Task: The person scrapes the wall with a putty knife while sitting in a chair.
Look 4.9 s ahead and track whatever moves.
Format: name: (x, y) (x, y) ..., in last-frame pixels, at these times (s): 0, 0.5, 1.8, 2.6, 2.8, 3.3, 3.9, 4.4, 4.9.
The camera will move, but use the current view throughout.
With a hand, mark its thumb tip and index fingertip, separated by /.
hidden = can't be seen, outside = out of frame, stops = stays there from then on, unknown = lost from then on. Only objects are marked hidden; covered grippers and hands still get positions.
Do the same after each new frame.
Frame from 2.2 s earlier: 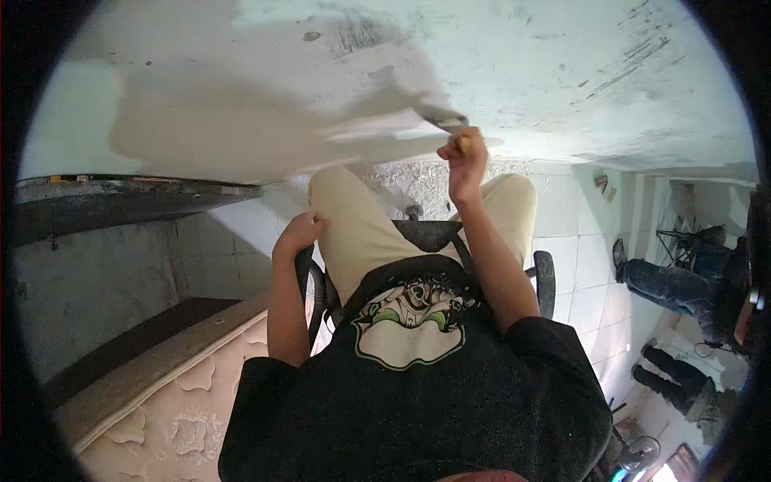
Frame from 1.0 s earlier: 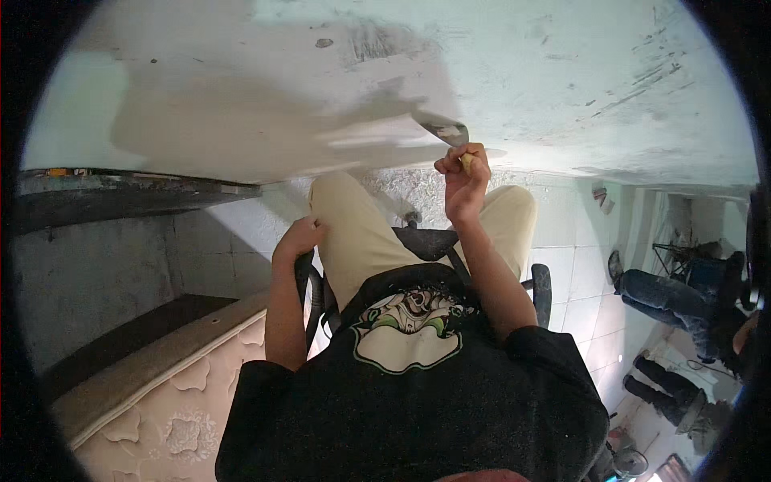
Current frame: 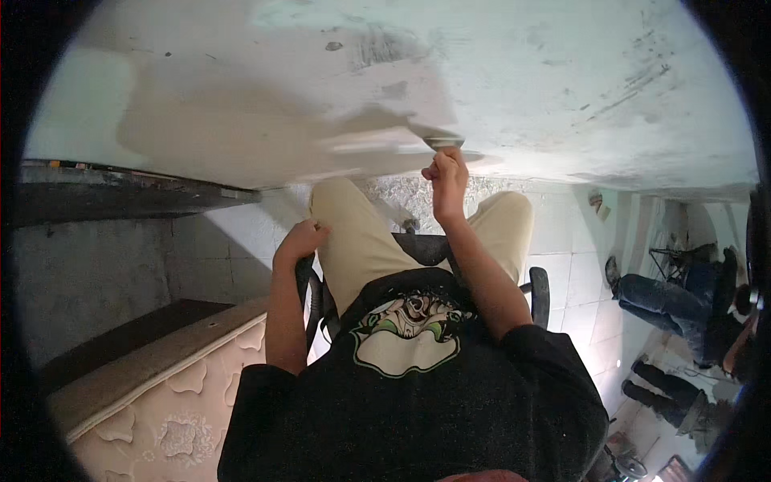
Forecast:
putty knife with yellow handle: (446, 145) (437, 144) (479, 179) (482, 151) (490, 152) (489, 166) (490, 165) (494, 157) (495, 156)
right hand: (444, 151)/(439, 158) (451, 159)/(438, 161) (486, 194)/(475, 193) (510, 165)/(492, 160) (516, 167)/(497, 161) (521, 179)/(503, 172) (507, 186)/(499, 176) (515, 164)/(514, 169) (517, 162)/(519, 168)

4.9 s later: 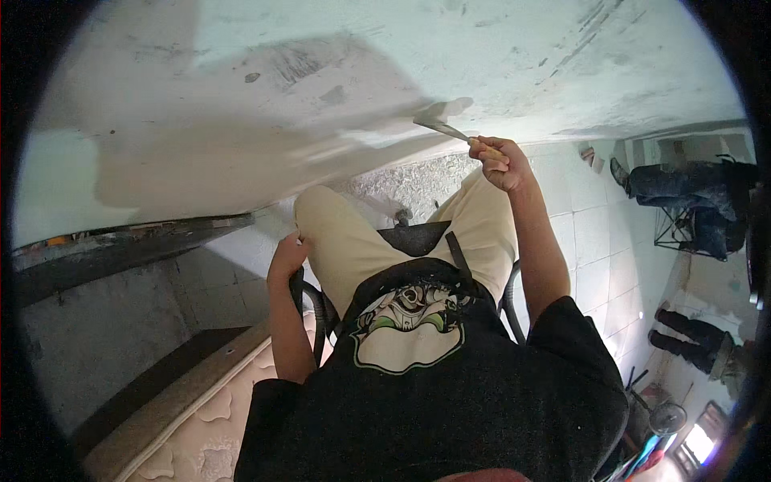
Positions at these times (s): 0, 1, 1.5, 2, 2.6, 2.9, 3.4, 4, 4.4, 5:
putty knife with yellow handle: (460, 136) (450, 140) (454, 142) (454, 135) (445, 139) (442, 136) (432, 162) (436, 135) stops
right hand: (485, 136)/(487, 142) (476, 137)/(475, 140) (481, 147)/(475, 147) (472, 138)/(472, 140) (460, 143)/(461, 145) (452, 142)/(453, 143) (443, 165)/(440, 170) (445, 131)/(433, 136) (446, 134)/(430, 136) (449, 129)/(442, 135)

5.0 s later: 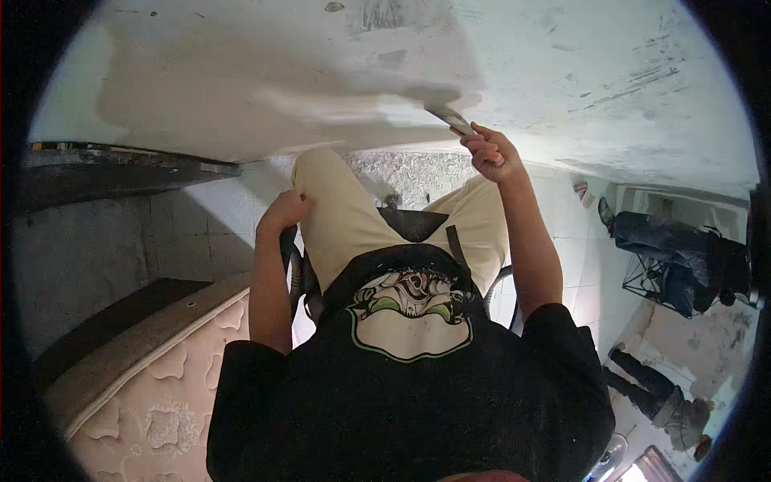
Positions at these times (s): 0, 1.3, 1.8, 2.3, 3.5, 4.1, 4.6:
putty knife with yellow handle: (464, 128) (467, 161) (473, 206) (473, 204) (464, 128) (440, 199) (458, 143)
right hand: (476, 128)/(471, 132) (474, 173)/(466, 178) (474, 218)/(471, 217) (473, 223)/(470, 214) (472, 153)/(470, 141) (451, 212)/(444, 206) (470, 165)/(470, 153)

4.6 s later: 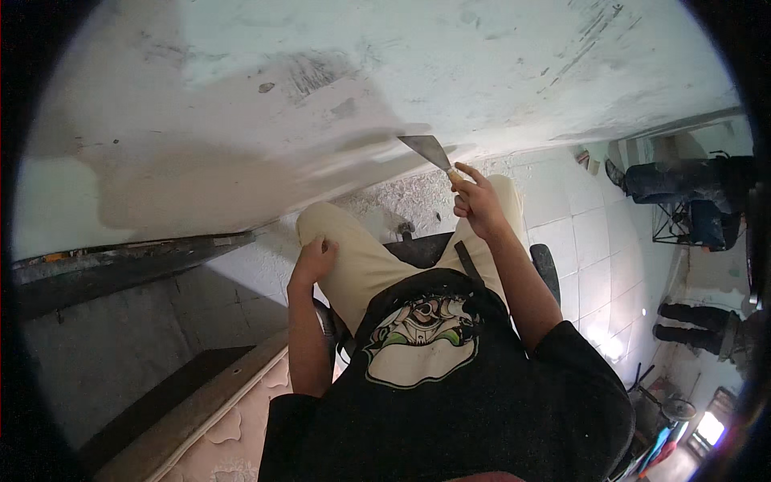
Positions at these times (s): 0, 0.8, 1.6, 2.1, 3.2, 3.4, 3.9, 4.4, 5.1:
putty knife with yellow handle: (440, 160) (470, 153) (456, 146) (456, 151) (475, 153) (475, 150) (466, 150) (486, 154) (466, 152)
right hand: (456, 178)/(455, 166) (491, 169)/(483, 164) (474, 154)/(471, 149) (478, 159)/(476, 155) (491, 159)/(492, 157) (494, 153)/(494, 154) (488, 149)/(488, 154) (505, 159)/(503, 165) (496, 159)/(490, 159)

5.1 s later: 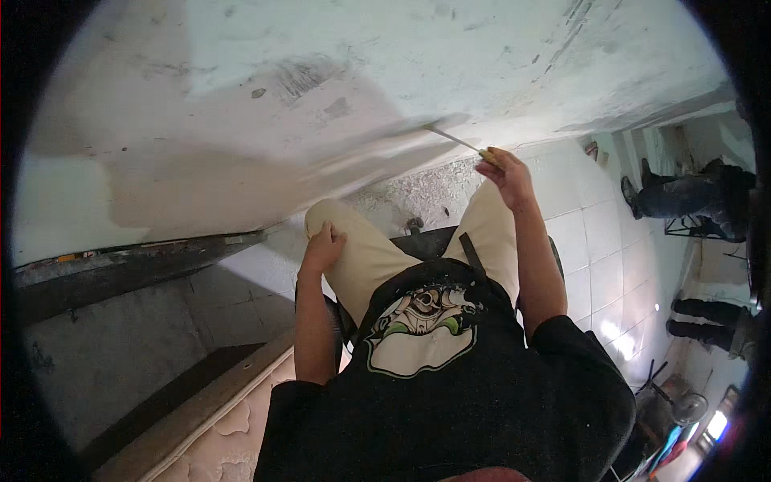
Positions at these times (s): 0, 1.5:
right hand: (500, 152)/(493, 152) (484, 150)/(479, 144)

